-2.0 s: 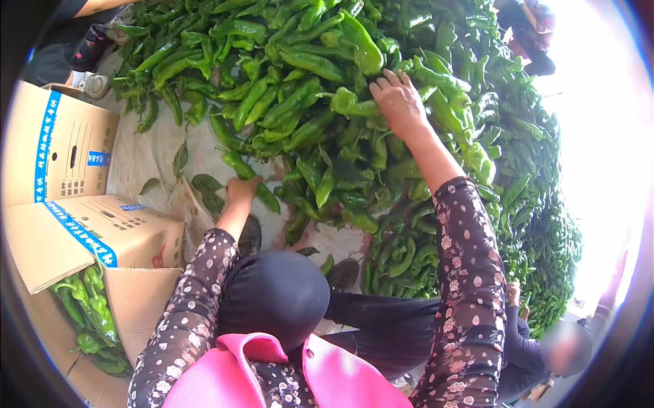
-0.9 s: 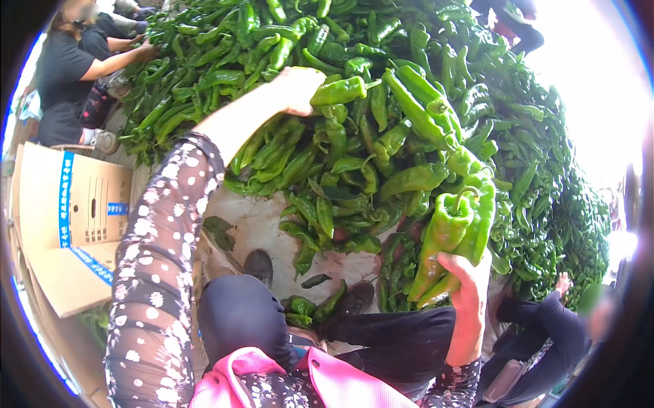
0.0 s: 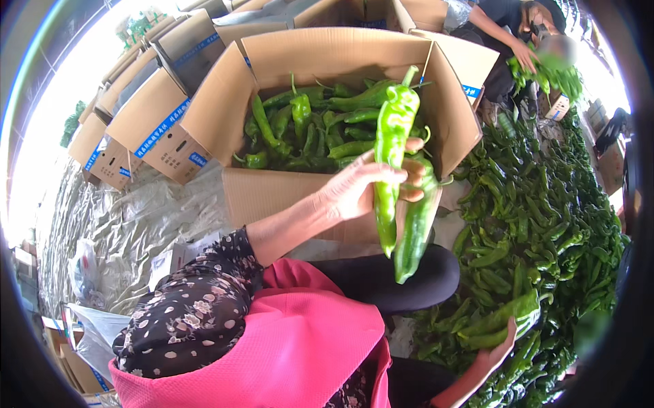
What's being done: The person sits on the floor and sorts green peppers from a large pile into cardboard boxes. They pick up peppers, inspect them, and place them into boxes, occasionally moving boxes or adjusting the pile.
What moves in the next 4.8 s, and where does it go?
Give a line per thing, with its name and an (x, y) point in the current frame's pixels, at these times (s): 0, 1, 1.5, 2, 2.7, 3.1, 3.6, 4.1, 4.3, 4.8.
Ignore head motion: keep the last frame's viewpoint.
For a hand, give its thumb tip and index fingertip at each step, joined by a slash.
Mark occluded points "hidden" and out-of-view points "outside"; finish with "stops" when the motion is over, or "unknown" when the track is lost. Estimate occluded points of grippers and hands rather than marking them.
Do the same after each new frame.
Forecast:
dark green pepper: (416, 219) (357, 248) (381, 258) (400, 266) (266, 153) (289, 157) stops
long slender green pepper: (391, 158) (304, 149) stops
bunch of large green peppers: (501, 321) (492, 333) (486, 365) (486, 358) (487, 342) (491, 335) (492, 314) stops
tapered green pepper with stem: (300, 110) (300, 110) (300, 110) (300, 110) (300, 110) (308, 128) (278, 124) (304, 107) (316, 102) (317, 103)
left hand: (401, 176)/(417, 146) (290, 153)/(294, 142) (369, 276)/(377, 271) (394, 277)/(394, 261) (303, 175)/(314, 152) (302, 119)/(308, 116) (254, 132)/(253, 113) (273, 120)/(280, 88) (286, 112)/(303, 93) (291, 112)/(295, 93)
right hand: (513, 321)/(510, 312) (501, 326)/(499, 325) (489, 363)/(487, 361) (485, 359)/(484, 357) (491, 342)/(492, 340) (497, 334)/(496, 332) (494, 313)/(495, 311) stops

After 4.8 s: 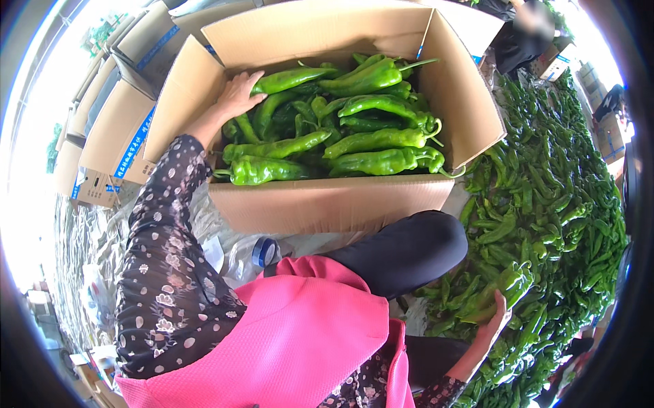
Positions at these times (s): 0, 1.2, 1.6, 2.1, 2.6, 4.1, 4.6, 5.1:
bunch of large green peppers: (498, 293) (266, 77) (284, 128) hidden hidden hidden hidden hidden
bunch of long green peppers: hidden hidden hidden hidden hidden (523, 303) (527, 293) (528, 315)
left hand: (260, 94)/(262, 71) (276, 188)/(279, 155) (280, 126)/(271, 110) (272, 95)/(281, 75) (280, 71)/(272, 50) (522, 306)/(523, 308) (528, 300)/(533, 289) (528, 313)/(532, 302)
right hand: (499, 292)/(500, 287) (282, 113)/(284, 77) (300, 149)/(297, 116) (500, 301)/(507, 294) (493, 371)/(508, 374) (514, 326)/(518, 327) (528, 332)/(524, 338) (526, 348)/(530, 339)

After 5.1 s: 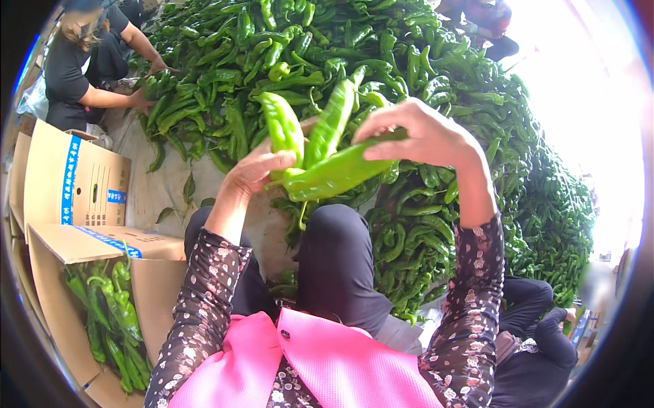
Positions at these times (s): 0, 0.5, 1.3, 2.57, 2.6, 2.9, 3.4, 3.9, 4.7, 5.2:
bunch of long green peppers: (312, 148) (293, 178) (88, 350) (106, 354) (107, 354) (145, 351) (135, 333) hidden hidden hidden
bunch of light green peppers: hidden hidden hidden hidden hidden hidden hidden (374, 111) (357, 130) (323, 120)
left hand: (296, 160)/(313, 118) (267, 223)/(300, 170) (112, 377)/(87, 343) (131, 363)/(119, 351) (134, 366)/(119, 356) (163, 370)/(136, 350) (152, 356)/(127, 340) (271, 193)/(281, 173) (341, 144)/(338, 119) (321, 108)/(326, 107)
right hand: (369, 158)/(360, 143) (407, 127)/(410, 110) (396, 144)/(399, 136) (162, 340)/(132, 330) (163, 325)/(135, 312) (305, 193)/(301, 177) (374, 182)/(375, 175) (417, 126)/(423, 118) (383, 111)/(385, 106) (398, 95)/(406, 110)

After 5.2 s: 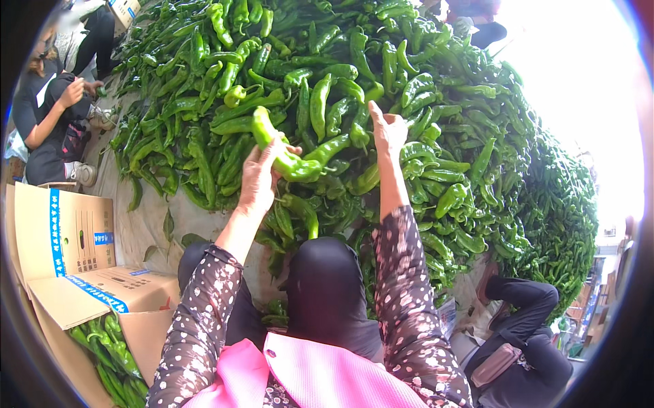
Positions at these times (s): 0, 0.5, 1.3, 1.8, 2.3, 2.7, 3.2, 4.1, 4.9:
bunch of light green peppers: (281, 151) (250, 157) (241, 179) (229, 167) (226, 166) (253, 173) (248, 175) (138, 363) (118, 364)
left hand: (274, 140)/(283, 135) (255, 138)/(257, 141) (225, 157)/(247, 144) (213, 153)/(234, 137) (212, 150)/(232, 138) (251, 169)/(256, 145) (228, 159)/(253, 142) (122, 376)/(112, 337) (130, 384)/(118, 378)
right hand: (368, 105)/(380, 120) (316, 104)/(339, 120) (307, 136)/(302, 125) (343, 133)/(333, 127) (341, 144)/(333, 133) (247, 141)/(254, 127) (316, 126)/(319, 117) (145, 366)/(125, 337) (126, 342)/(122, 324)

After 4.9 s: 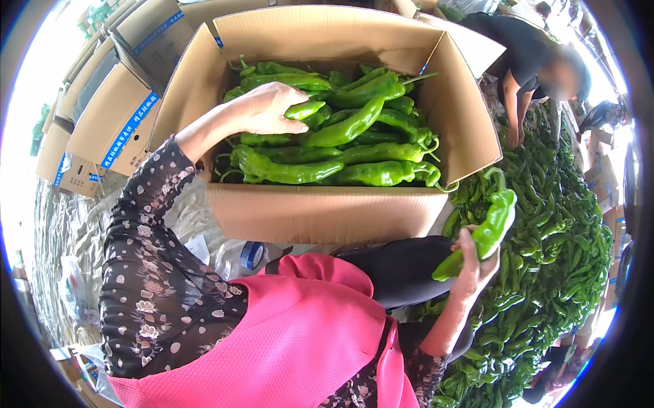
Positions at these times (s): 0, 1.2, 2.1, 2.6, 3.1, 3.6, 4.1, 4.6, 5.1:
bunch of light green peppers: (327, 120) (315, 54) (280, 129) (291, 117) (291, 117) (291, 117) (291, 117) hidden hidden
large green pepper with curved stem: (485, 233) (502, 268) (502, 264) (491, 233) (434, 150) (281, 109) (290, 121) (279, 132) (279, 132)
left hand: (302, 132)/(299, 107) (335, 35)/(343, 36) (268, 153)/(281, 124) (274, 108)/(274, 69) (262, 133)/(245, 104) (256, 115)/(250, 76) (283, 114)/(288, 89) (244, 141)/(254, 111) (250, 138)/(264, 109)
right hand: (467, 232)/(475, 228) (489, 263)/(494, 258) (489, 258)/(495, 253) (471, 233)/(479, 222) (415, 161)/(420, 152) (307, 134)/(303, 102) (304, 144)/(310, 112) (467, 257)/(479, 247) (483, 335)/(485, 333)

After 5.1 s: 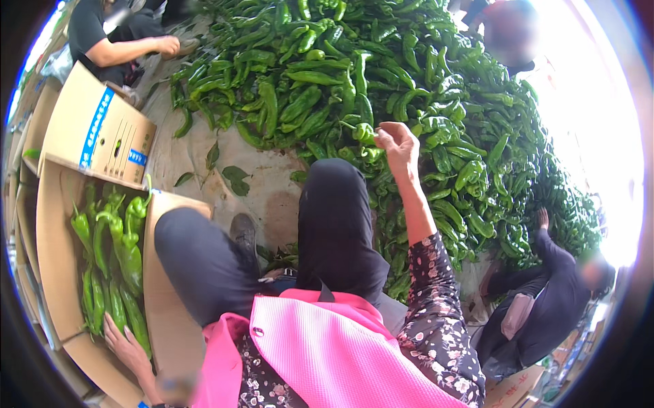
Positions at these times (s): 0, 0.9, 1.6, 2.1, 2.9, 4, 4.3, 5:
pair of green peppers: hidden (320, 94) (298, 142) (386, 105) (376, 97) (93, 208) (127, 284) (83, 212)
smooth long green pepper: hidden (252, 125) (252, 125) (246, 155) (225, 102) (103, 356) stops
left hand: (122, 329)/(104, 314) (311, 113)/(302, 97) (300, 123)/(306, 125) (232, 153)/(233, 140) (238, 142)/(223, 116) (107, 284)/(99, 270) (115, 283)/(102, 256) (77, 209)/(65, 204)
right hand: (381, 131)/(381, 126) (338, 100)/(335, 89) (315, 140)/(298, 113) (381, 110)/(376, 100) (376, 95)/(369, 92) (91, 221)/(93, 196) (105, 273)/(102, 256) (190, 162)/(189, 168)

